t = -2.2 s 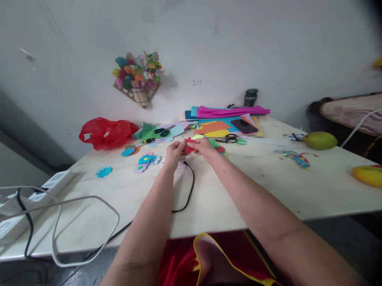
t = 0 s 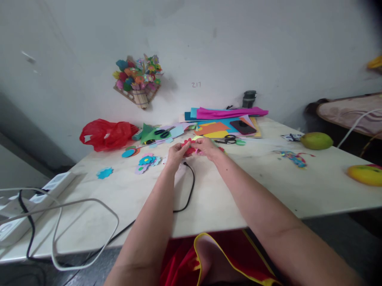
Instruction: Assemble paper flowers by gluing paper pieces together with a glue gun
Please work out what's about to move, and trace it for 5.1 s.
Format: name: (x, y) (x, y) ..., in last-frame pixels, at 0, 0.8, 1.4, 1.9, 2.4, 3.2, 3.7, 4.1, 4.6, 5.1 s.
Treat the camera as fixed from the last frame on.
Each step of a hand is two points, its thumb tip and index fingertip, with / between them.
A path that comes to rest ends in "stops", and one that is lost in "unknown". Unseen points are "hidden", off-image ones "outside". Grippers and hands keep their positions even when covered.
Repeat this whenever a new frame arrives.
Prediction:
right hand: (188, 144)/(195, 147) (187, 143)/(192, 146) (187, 143)/(192, 146) (187, 146)/(192, 148) (187, 147)/(193, 150) (186, 143)/(191, 147) (188, 140)/(191, 144) (189, 142)/(194, 144) (190, 136)/(193, 144) (188, 141)/(192, 144)

